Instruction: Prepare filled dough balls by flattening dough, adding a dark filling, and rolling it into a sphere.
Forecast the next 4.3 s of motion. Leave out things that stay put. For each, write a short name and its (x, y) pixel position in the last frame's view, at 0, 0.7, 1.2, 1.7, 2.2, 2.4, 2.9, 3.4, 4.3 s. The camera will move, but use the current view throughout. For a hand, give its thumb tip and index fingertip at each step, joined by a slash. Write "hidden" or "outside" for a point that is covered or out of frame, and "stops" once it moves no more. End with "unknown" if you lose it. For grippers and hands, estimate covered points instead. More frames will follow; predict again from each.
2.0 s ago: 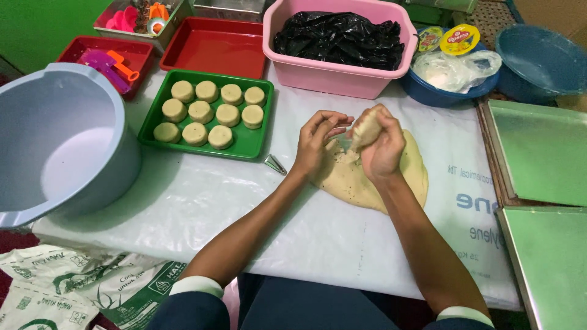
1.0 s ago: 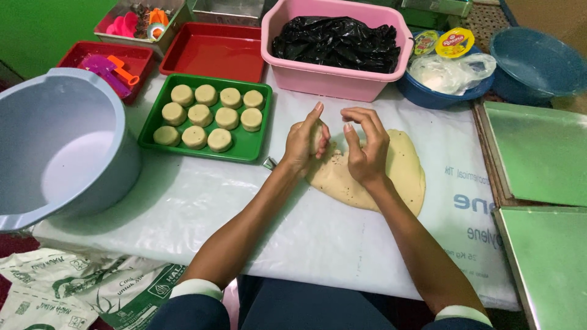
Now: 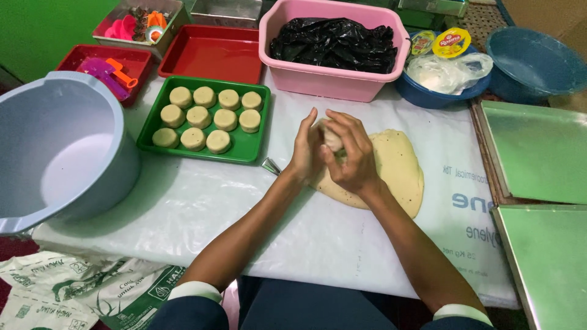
small ball of pale dough: (332, 138) (377, 143) (361, 139) (347, 140) (349, 139) (355, 142) (363, 136) (352, 138) (313, 135)
left hand: (313, 111)/(343, 124) (315, 113)/(341, 132) (314, 112)/(337, 123) (317, 112)/(339, 116) (317, 113)/(336, 116) (316, 114)/(337, 117) (317, 113)/(337, 118) (336, 125)/(342, 125) (316, 118)/(323, 121)
right hand: (321, 144)/(323, 121) (365, 112)/(361, 152) (348, 129)/(349, 143) (346, 127)/(331, 117) (349, 132)/(349, 115) (357, 130)/(358, 116) (351, 132)/(361, 111) (353, 137)/(353, 110) (355, 160)/(343, 148)

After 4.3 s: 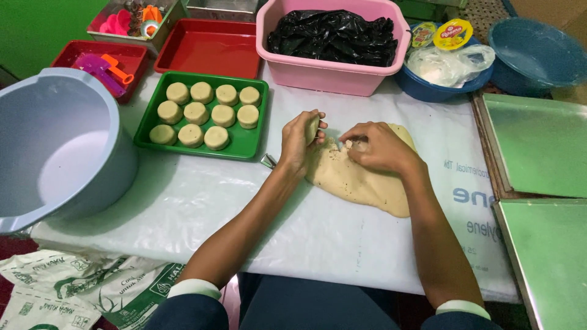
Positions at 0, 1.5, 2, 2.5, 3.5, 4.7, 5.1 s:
small ball of pale dough: (313, 129) (332, 141) (331, 141) (324, 134) (330, 134) (333, 139) (336, 142)
tiny scrap of dough: hidden (351, 139) (353, 131) (352, 118) hidden hidden hidden
left hand: (316, 112)/(323, 115) (338, 130)/(341, 135) (337, 128)/(341, 133) (324, 110)/(337, 125) (341, 117)/(347, 133) (332, 117)/(352, 134) (330, 114)/(336, 158)
right hand: (355, 154)/(344, 143) (357, 150)/(351, 145) (355, 144)/(349, 134) (348, 129)/(352, 112) (326, 151)/(333, 105) (366, 107)/(359, 98) (365, 105)/(351, 108)

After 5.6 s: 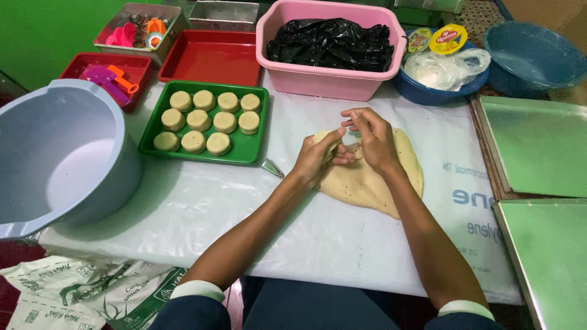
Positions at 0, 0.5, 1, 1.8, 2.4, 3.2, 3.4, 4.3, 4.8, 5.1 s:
small ball of pale dough: (324, 140) (320, 140) (326, 146) (326, 143) (322, 144) (370, 139) (379, 137) (360, 131) (358, 139) (360, 137)
left hand: (342, 130)/(343, 145) (335, 143)/(342, 132) (317, 117)/(329, 156) (334, 120)/(337, 158) (304, 112)/(333, 137) (313, 115)/(361, 137) (317, 115)/(357, 130) (316, 116)/(339, 116) (320, 118)/(342, 118) (323, 118)/(345, 119)
right hand: (355, 113)/(342, 116) (356, 113)/(342, 116) (355, 113)/(341, 118) (347, 118)/(334, 122) (325, 138)/(322, 121) (350, 118)/(348, 135) (362, 109)/(360, 141) (359, 109)/(349, 101) (348, 117)/(346, 101) (361, 106)/(345, 125)

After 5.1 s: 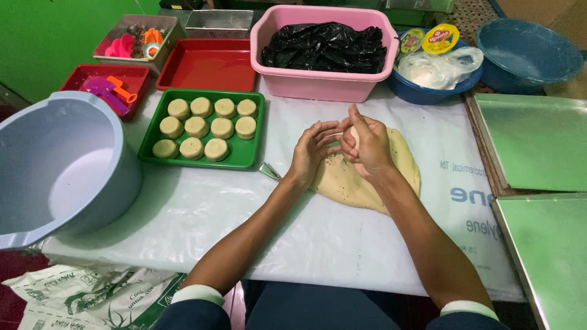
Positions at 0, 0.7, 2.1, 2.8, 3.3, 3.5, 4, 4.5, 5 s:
small ball of pale dough: (356, 138) (352, 133) (370, 136) (365, 129) (359, 137) (355, 139) (370, 137) (353, 128) (361, 136)
left hand: (319, 120)/(341, 120) (317, 124)/(339, 125) (321, 125)/(340, 131) (318, 122)/(340, 131) (321, 123)/(338, 132) (324, 124)/(340, 131) (328, 128)/(341, 135) (326, 127)/(341, 135) (323, 124)/(341, 135)
right hand: (357, 107)/(341, 126) (363, 114)/(341, 110) (374, 99)/(366, 140) (371, 105)/(354, 105) (355, 119)/(349, 112) (348, 114)/(341, 108) (375, 100)/(367, 142) (356, 108)/(350, 104) (360, 112)/(356, 95)

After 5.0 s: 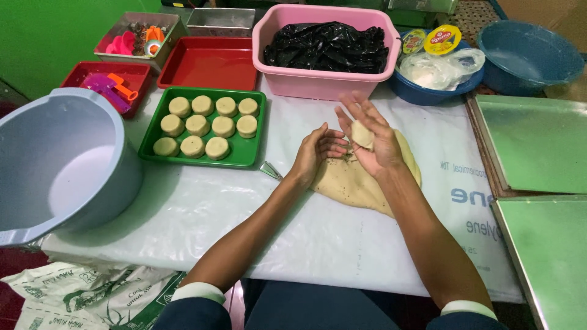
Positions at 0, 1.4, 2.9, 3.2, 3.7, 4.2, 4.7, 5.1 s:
small ball of pale dough: (362, 136) (306, 136) hidden (329, 168) (318, 156) (315, 163) (357, 164) (321, 159)
left hand: (324, 124)/(342, 135) (313, 112)/(324, 118) (280, 110)/(322, 105) (311, 138)/(340, 112) (310, 133)/(312, 100) (300, 138)/(294, 94) (361, 203)/(358, 124) (316, 141)/(308, 96)
right hand: (362, 111)/(358, 94) (354, 121)/(348, 104) (303, 154)/(293, 141) (331, 139)/(333, 100) (307, 159)/(321, 107) (328, 145)/(313, 127) (380, 123)/(364, 91) (333, 156)/(319, 120)

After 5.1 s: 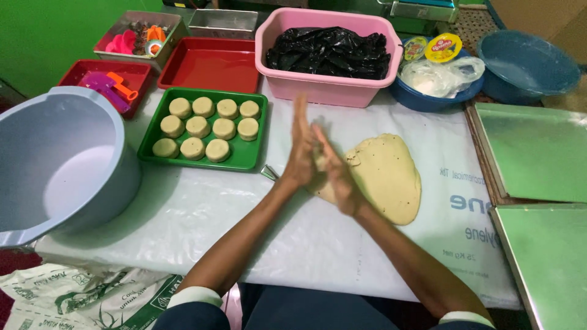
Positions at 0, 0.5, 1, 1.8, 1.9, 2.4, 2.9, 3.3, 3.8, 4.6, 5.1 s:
small ball of pale dough: (319, 160) (340, 163) (362, 165) (351, 160) (349, 156) (328, 139) (334, 148) (335, 140) (339, 144) (326, 138) (329, 139)
left hand: (314, 142)/(306, 97) (321, 161)/(312, 96) (375, 206)/(362, 131) (360, 167)/(356, 130) (357, 163)/(351, 126) (336, 136)/(321, 110) (342, 154)/(324, 110) (338, 141)/(318, 110) (344, 155)/(321, 109) (335, 147)/(311, 98) (338, 148)/(311, 97)
right hand: (331, 157)/(317, 121) (339, 146)/(311, 151) (391, 121)/(362, 94) (405, 125)/(372, 109) (403, 116)/(375, 108) (319, 154)/(322, 113) (323, 158)/(318, 133) (323, 154)/(326, 113) (324, 147)/(340, 128) (332, 133)/(333, 129) (341, 135)/(339, 123)

